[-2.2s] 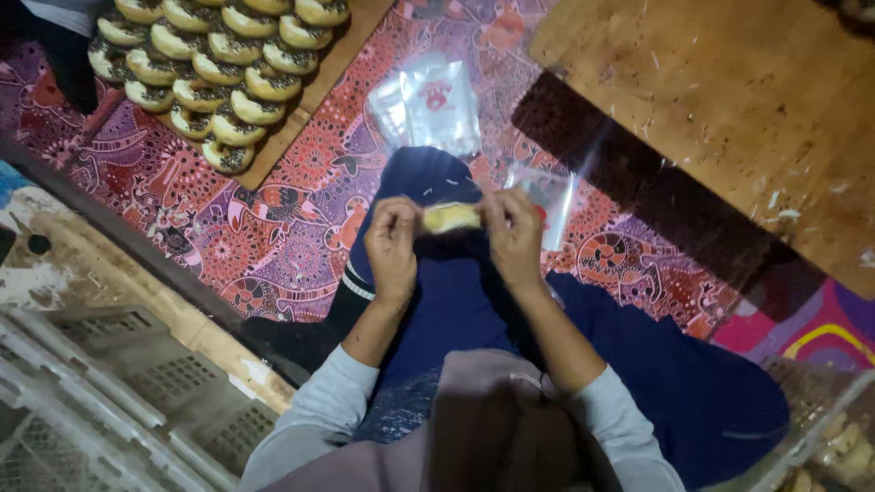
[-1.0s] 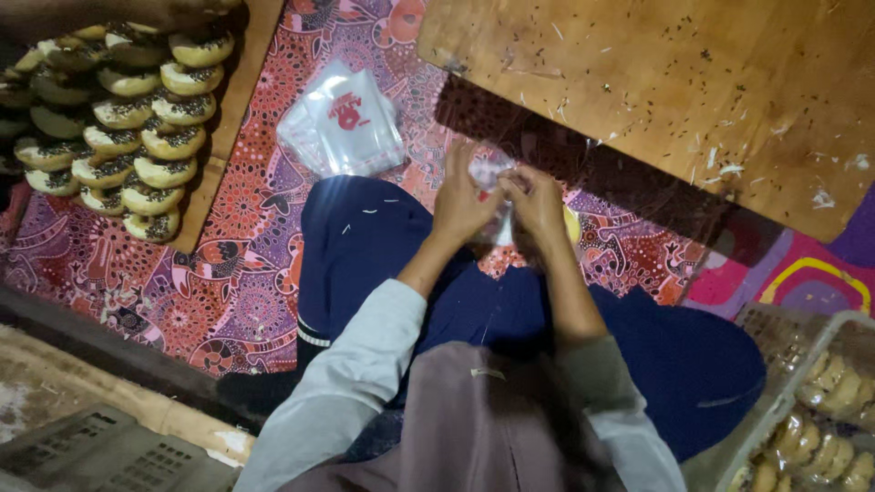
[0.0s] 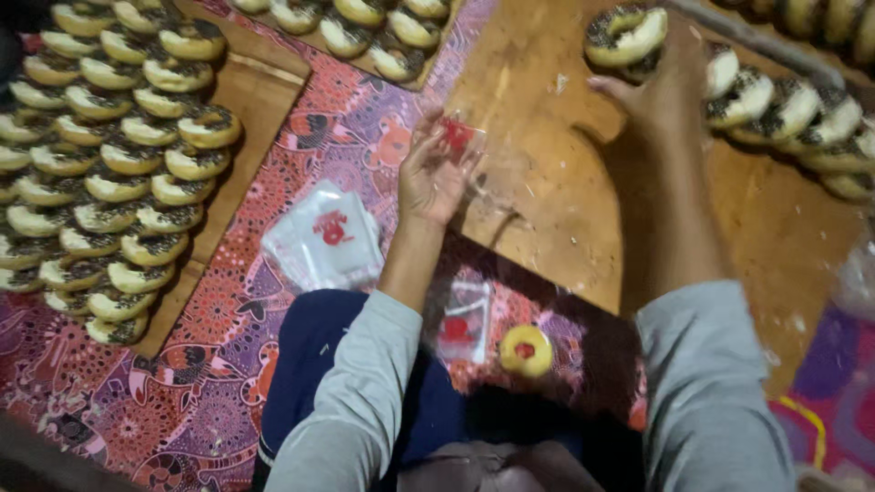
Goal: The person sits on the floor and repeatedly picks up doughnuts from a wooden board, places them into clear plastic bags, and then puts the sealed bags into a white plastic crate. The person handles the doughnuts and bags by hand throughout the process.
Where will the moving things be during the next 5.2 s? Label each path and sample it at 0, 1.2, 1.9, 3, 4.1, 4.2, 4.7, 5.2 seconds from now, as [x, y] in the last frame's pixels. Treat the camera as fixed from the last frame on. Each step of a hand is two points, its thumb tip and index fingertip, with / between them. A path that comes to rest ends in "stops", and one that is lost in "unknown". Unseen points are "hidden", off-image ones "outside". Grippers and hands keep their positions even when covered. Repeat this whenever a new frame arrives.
doughnut in clear plastic bag: [525, 351] [525, 351] [525, 351] [525, 351] [513, 330] [543, 345] outside outside
chocolate sprinkle and cream doughnut: [625, 37] [444, 219] [296, 436] [332, 394] [517, 324] [553, 341] outside outside
clear plastic bag with red logo: [462, 153] [442, 222] [307, 416] [342, 383] [513, 318] [544, 333] outside outside
left hand: [437, 144]/[434, 121] [476, 287]/[482, 265] [306, 368]/[316, 357] [301, 385]/[309, 391] [505, 315]/[504, 308] [513, 323]/[515, 324] [449, 267]/[443, 265] [456, 264]/[451, 266]
right hand: [588, 83]/[645, 29] [449, 251]/[488, 197] [312, 405]/[300, 392] [395, 351]/[405, 364] [517, 320]/[534, 307] [551, 341]/[554, 324] outside outside

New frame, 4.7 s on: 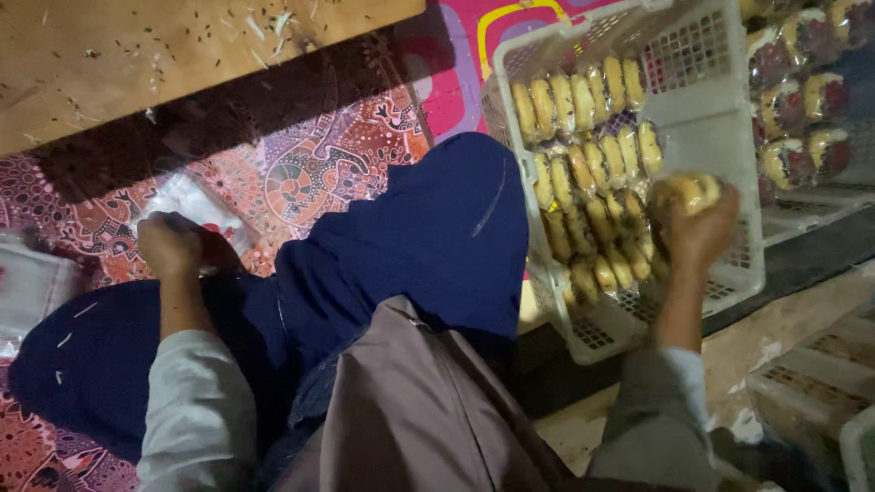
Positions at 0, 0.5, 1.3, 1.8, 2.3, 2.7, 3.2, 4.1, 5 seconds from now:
doughnut in clear plastic bag: [686, 200] [648, 190] hidden hidden hidden hidden hidden hidden hidden
chocolate sprinkle and cream doughnut: [686, 191] [646, 184] hidden hidden hidden hidden hidden hidden hidden
clear plastic bag with red logo: [686, 191] [646, 184] hidden hidden hidden hidden hidden hidden hidden
chocolate sprinkle and cream doughnut: outside outside outside outside outside outside [41, 70] [189, 366] [184, 350]
clear plastic bag with red logo: [198, 219] [198, 219] [333, 228] [229, 153] [49, 100] [1, 103] outside [148, 391] [163, 366]
left hand: [180, 220]/[176, 224] [166, 215]/[164, 221] [305, 236]/[252, 203] [192, 239]/[143, 218] outside outside outside [70, 402]/[72, 385] [53, 407]/[74, 376]
right hand: [666, 191]/[714, 177] [638, 189]/[657, 173] [335, 227]/[328, 217] [177, 199]/[131, 155] outside outside outside [51, 432]/[55, 421] [140, 334]/[138, 336]

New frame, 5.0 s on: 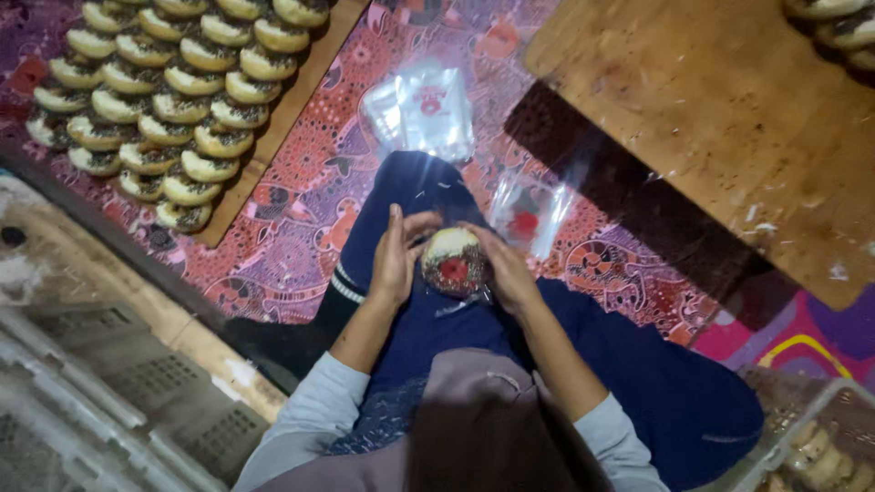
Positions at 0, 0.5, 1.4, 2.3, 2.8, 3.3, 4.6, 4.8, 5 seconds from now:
chocolate sprinkle and cream doughnut: [454, 261] [459, 244] [576, 242] [603, 239] stops
clear plastic bag with red logo: [454, 261] [460, 244] [575, 242] [603, 239] stops
chocolate sprinkle and cream doughnut: [820, 8] [820, 8] [820, 8] [820, 8] [820, 8] [820, 8] [568, 131] [514, 171] [477, 237]
clear plastic bag with red logo: [528, 215] [528, 215] [528, 215] [551, 225] [575, 194] [566, 117] [567, 132] [514, 175] [478, 237]
left hand: [412, 211]/[424, 207] [433, 238]/[427, 251] [524, 207]/[521, 206] [557, 214]/[555, 178] [562, 203]/[570, 194] [548, 98]/[549, 89] [571, 205]/[570, 190] [538, 245]/[547, 213] [454, 232]/[461, 222]
right hand: [483, 239]/[462, 230] [501, 246]/[508, 262] [543, 255]/[548, 237] [566, 205]/[570, 199] [574, 210]/[591, 178] [686, 113]/[739, 80] [558, 165]/[606, 130] [531, 197]/[543, 158] [490, 239]/[490, 220]

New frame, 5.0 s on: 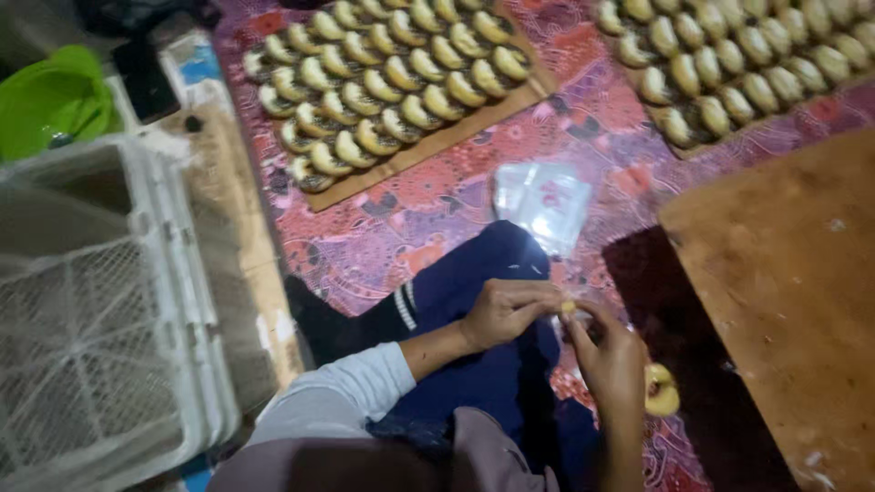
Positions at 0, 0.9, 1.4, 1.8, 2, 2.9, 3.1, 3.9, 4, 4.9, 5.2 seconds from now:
chocolate sprinkle and cream doughnut: [658, 390] [658, 390] [658, 390] [658, 390] [658, 390] [652, 400] [693, 396] outside outside outside hidden
clear plastic bag with red logo: [658, 390] [658, 390] [658, 390] [658, 390] [658, 390] [652, 400] [693, 396] outside outside outside hidden
chocolate sprinkle and cream doughnut: [567, 312] [529, 310] [565, 312] [529, 327] [544, 296] [645, 387] [686, 372] outside outside stops
clear plastic bag with red logo: [567, 312] [528, 306] [560, 321] [526, 325] [539, 296] [642, 386] [681, 370] outside outside stops
clear plastic bag with red logo: [598, 320] [598, 320] [598, 320] [598, 320] [598, 320] [598, 320] [598, 320] [600, 326] [609, 324] [794, 367] [793, 282]
left hand: [545, 297]/[555, 291] [523, 296]/[530, 293] [558, 325]/[564, 316] [519, 282]/[527, 288] [512, 288]/[504, 297] [660, 391]/[661, 381] [671, 383]/[676, 350] [589, 318]/[595, 310] [602, 332]/[610, 322] [748, 345]/[765, 308] [752, 253]/[753, 250]
right hand: [572, 320]/[578, 303] [550, 315]/[563, 296] [559, 346]/[580, 319] [565, 314]/[548, 307] [573, 311]/[567, 324] [674, 409]/[657, 413] [674, 415]/[667, 417] outside outside [735, 371]/[758, 357] outside

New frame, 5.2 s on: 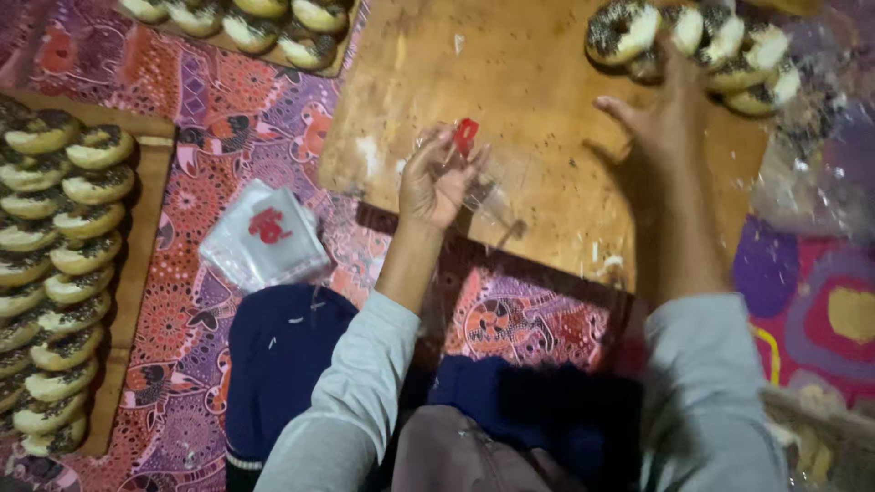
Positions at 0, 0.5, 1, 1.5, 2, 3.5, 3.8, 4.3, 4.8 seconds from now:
chocolate sprinkle and cream doughnut: [622, 33] [517, 151] [435, 213] [306, 338] [265, 419] [303, 392] [429, 318] [478, 341] [478, 341]
clear plastic bag with red logo: [472, 157] [407, 135] [419, 213] [299, 342] [261, 414] [303, 392] [429, 318] [478, 341] [478, 341]
clear plastic bag with red logo: hidden hidden hidden hidden [405, 312] [405, 312] [405, 312] [430, 293] [416, 303]
left hand: [437, 147]/[437, 142] [369, 132]/[398, 116] [463, 275]/[422, 248] [360, 393]/[310, 359] [246, 389]/[254, 380] [258, 398]/[269, 414] [392, 326]/[386, 320] [428, 288]/[421, 275] [406, 271]/[403, 263]
right hand: [604, 110]/[651, 57] [505, 179]/[536, 115] [436, 244]/[465, 198] [329, 355]/[328, 305] [264, 421]/[259, 412] [334, 367]/[354, 375] [456, 295]/[456, 288] [452, 265]/[467, 253] [441, 299]/[453, 279]

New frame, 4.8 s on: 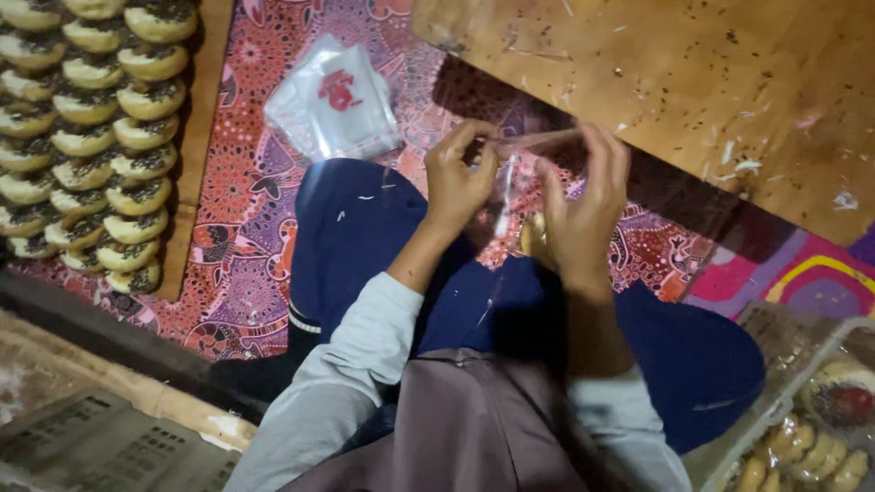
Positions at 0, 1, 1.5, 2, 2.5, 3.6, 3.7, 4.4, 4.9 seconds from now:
chocolate sprinkle and cream doughnut: outside outside outside [581, 41] [346, 294] [361, 300] [362, 308] [478, 236] [528, 249]
clear plastic bag with red logo: [526, 157] [594, 6] outside [578, 44] [352, 280] [362, 298] [365, 302] [479, 236] [528, 249]
left hand: [493, 143]/[492, 132] outside outside [582, 138]/[534, 62] [323, 249]/[347, 246] [313, 289]/[312, 265] [304, 273]/[328, 257] [449, 233]/[441, 212] [478, 189]/[477, 183]
right hand: [544, 165]/[563, 142] outside [680, 43]/outside [550, 90]/[614, 32] [436, 198]/[431, 181] [392, 293]/[388, 259] [397, 270]/[381, 259] [501, 210]/[504, 198] [515, 183]/[544, 161]

